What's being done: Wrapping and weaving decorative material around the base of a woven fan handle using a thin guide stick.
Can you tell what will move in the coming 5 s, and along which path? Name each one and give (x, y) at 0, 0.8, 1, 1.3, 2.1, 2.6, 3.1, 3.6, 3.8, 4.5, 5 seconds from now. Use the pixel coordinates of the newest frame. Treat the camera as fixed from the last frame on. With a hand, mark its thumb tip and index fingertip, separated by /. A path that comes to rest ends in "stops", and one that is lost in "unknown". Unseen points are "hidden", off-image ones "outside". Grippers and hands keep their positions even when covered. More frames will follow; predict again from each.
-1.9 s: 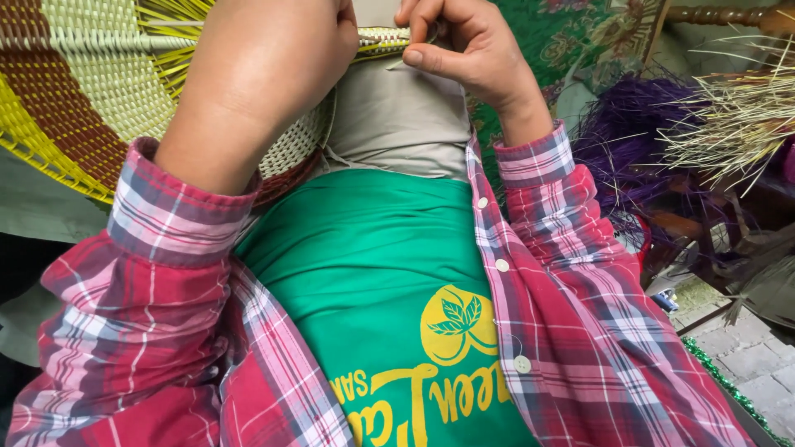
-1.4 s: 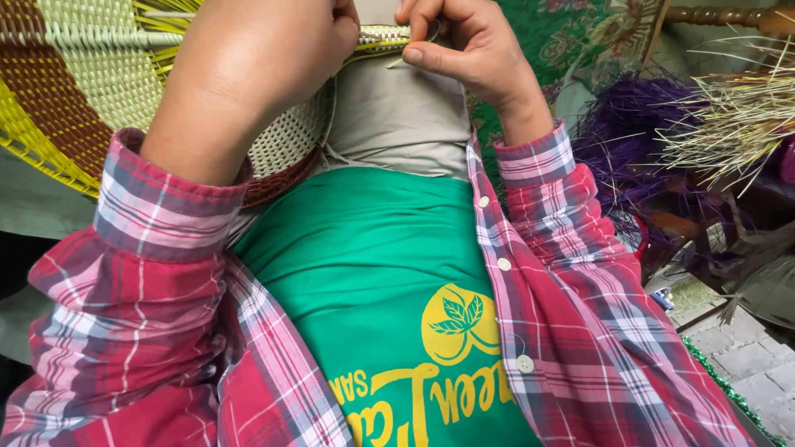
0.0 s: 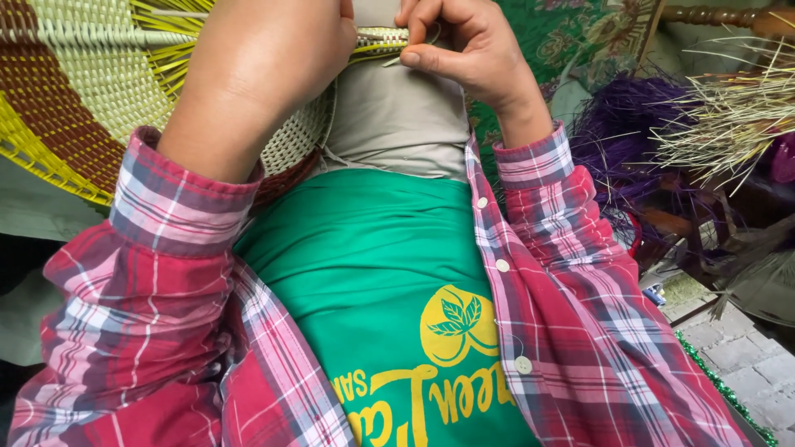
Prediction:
woven yellow, brown and cream fan: (147, 65) (170, 65) (170, 61) (168, 74) (177, 80) (180, 84) stops
right hand: (403, 56)/(414, 46) (400, 65)/(412, 55) (425, 58)/(420, 47) (420, 62)/(402, 51) (411, 42)/(403, 34) (402, 52)/(413, 50) (414, 50)/(418, 47) (415, 51)/(418, 47) (414, 52)/(419, 45) (404, 54)/(409, 48) (408, 49)/(409, 48)

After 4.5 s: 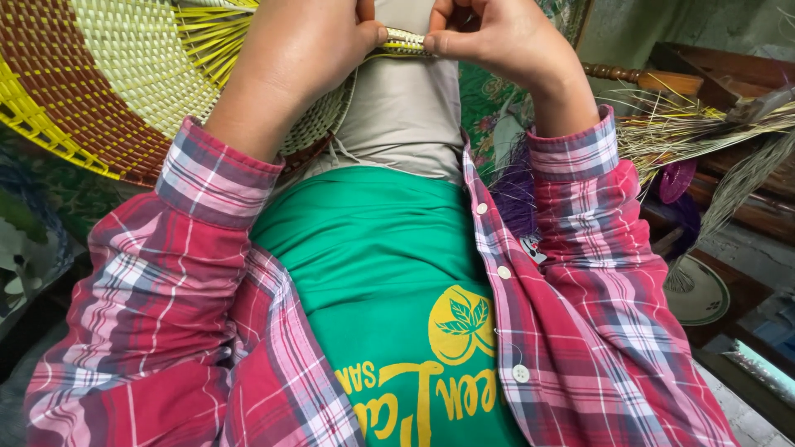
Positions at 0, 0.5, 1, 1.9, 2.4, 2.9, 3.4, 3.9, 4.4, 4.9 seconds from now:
right hand: (424, 46)/(431, 41) (426, 44)/(431, 41) (424, 37)/(428, 32) (412, 48)/(427, 37) (414, 43)/(415, 34) (416, 13)/(393, 3) (398, 34)/(402, 31) (393, 37)/(395, 33) (427, 27)/(431, 30) (432, 34)/(439, 31)

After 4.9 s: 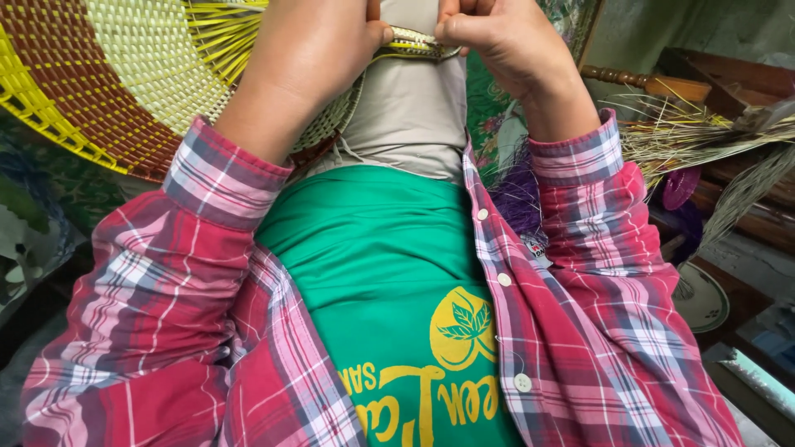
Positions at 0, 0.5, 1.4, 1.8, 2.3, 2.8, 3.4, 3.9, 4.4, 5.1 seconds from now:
woven yellow, brown and cream fan: (193, 50) (192, 50) (188, 50) (187, 51) (184, 48) (178, 54) (183, 53) (183, 52) (184, 48) (204, 19)
thin wooden guide stick: hidden hidden hidden hidden hidden (337, 25) (345, 16) (344, 16) (367, 6) (399, 24)
left hand: (386, 32)/(364, 22) (386, 32)/(364, 21) (382, 33)/(361, 29) (381, 31)/(361, 29) (378, 31)/(360, 35) (364, 24)/(342, 26) (365, 38)/(339, 20) (362, 39)/(337, 22) (378, 21)/(369, 13) (409, 34)/(403, 29)
right hand: (439, 36)/(445, 34) (434, 37)/(445, 36) (429, 34)/(436, 37) (427, 36)/(433, 39) (424, 37)/(435, 41) (417, 46)/(424, 39) (418, 43)/(426, 37) (412, 40)/(419, 41) (425, 35)/(435, 36) (414, 39)/(431, 36)

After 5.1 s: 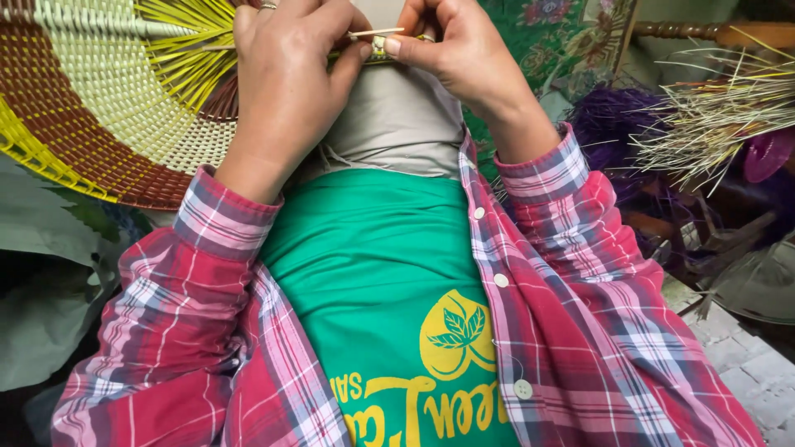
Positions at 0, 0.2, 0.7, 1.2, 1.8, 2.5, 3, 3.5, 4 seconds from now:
woven yellow, brown and cream fan: (168, 62) (164, 59) (170, 55) (170, 57) (158, 59) (156, 81) (154, 86) (158, 85) (161, 89)
left hand: (369, 43)/(360, 40) (373, 43)/(369, 39) (357, 30)/(346, 28) (365, 30)/(344, 21) (327, 27)/(313, 40) (343, 50)/(329, 46) (351, 42)/(347, 39) (304, 4)/(296, 27) (310, 9)/(312, 37)
right hand: (383, 44)/(401, 38) (389, 64)/(402, 30) (386, 60)/(395, 34) (387, 58)/(397, 32) (393, 23)/(383, 16) (367, 44)/(370, 37) (365, 27)/(358, 38) (386, 38)/(395, 37) (383, 35)/(401, 31)

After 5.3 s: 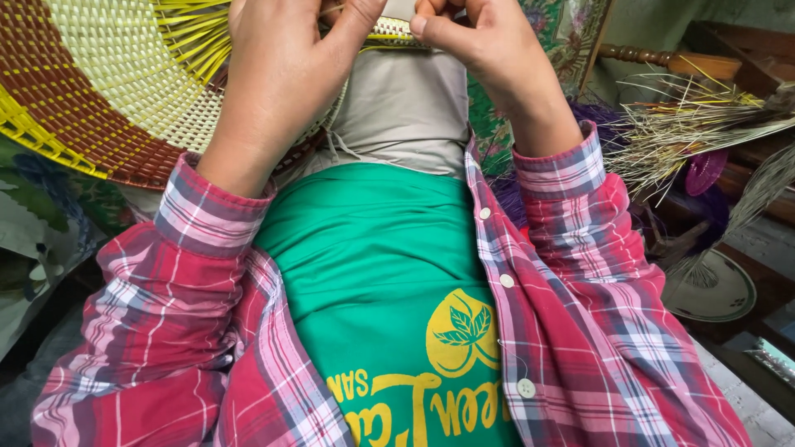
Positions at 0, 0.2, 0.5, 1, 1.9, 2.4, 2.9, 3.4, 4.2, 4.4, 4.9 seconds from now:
woven yellow, brown and cream fan: (168, 50) (168, 48) (170, 47) (164, 48) (160, 16) outside (170, 1) outside outside outside outside
thin wooden guide stick: (333, 10) (334, 11) (332, 11) (328, 8) (353, 13) (371, 15) (369, 10) (383, 24) (226, 32) (89, 2) (312, 19)
left hand: outside/(340, 23) outside/(343, 16) outside/(341, 16) outside/(345, 9) (372, 28)/(368, 5) (375, 27)/(391, 6) (384, 32)/(380, 9) (395, 23)/(398, 8) (347, 7)/outside outside (389, 27)/(371, 14)
right hand: (414, 24)/(424, 26) (412, 27)/(427, 24) (413, 27)/(430, 36) (411, 24)/(419, 34) (401, 30)/(412, 19) (413, 22)/(416, 20) (404, 29)/(405, 29) (403, 44)/(409, 14) (394, 51)/(410, 36) (395, 52)/(414, 36) (397, 43)/(414, 29)

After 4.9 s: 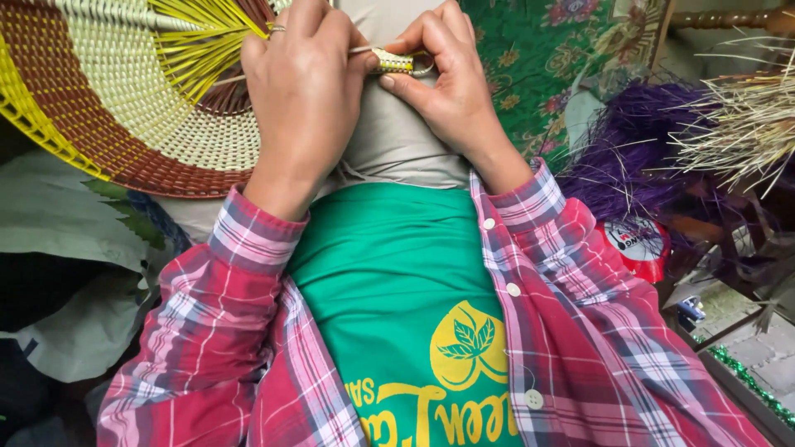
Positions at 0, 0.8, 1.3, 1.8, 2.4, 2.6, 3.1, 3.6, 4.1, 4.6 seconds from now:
woven yellow, brown and cream fan: (180, 60) outside (312, 42) (275, 71) (275, 71) (275, 71) (284, 55) (279, 55) (279, 58) (300, 58)
thin wooden guide stick: (298, 65) (127, 154) (187, 193) (225, 218) (381, 167) (375, 167) (362, 181) (385, 174) (426, 161) (394, 178)
left hand: (371, 57)/(349, 50) (166, 99)/(128, 64) (251, 190)/(251, 173) (217, 215)/(223, 210) (255, 154)/(260, 156) (268, 140)/(267, 139) (292, 121)/(290, 110) (315, 180)/(304, 172) (309, 173)/(293, 134) (297, 160)/(318, 151)
right hand: (377, 71)/(392, 55) (407, 68)/(450, 59) (357, 164)/(352, 158) (369, 198)/(362, 196) (376, 189)/(367, 149) (379, 170)/(362, 170) (344, 202)/(351, 188) (374, 175)/(370, 167) (411, 183)/(416, 163) (387, 180)/(384, 105)

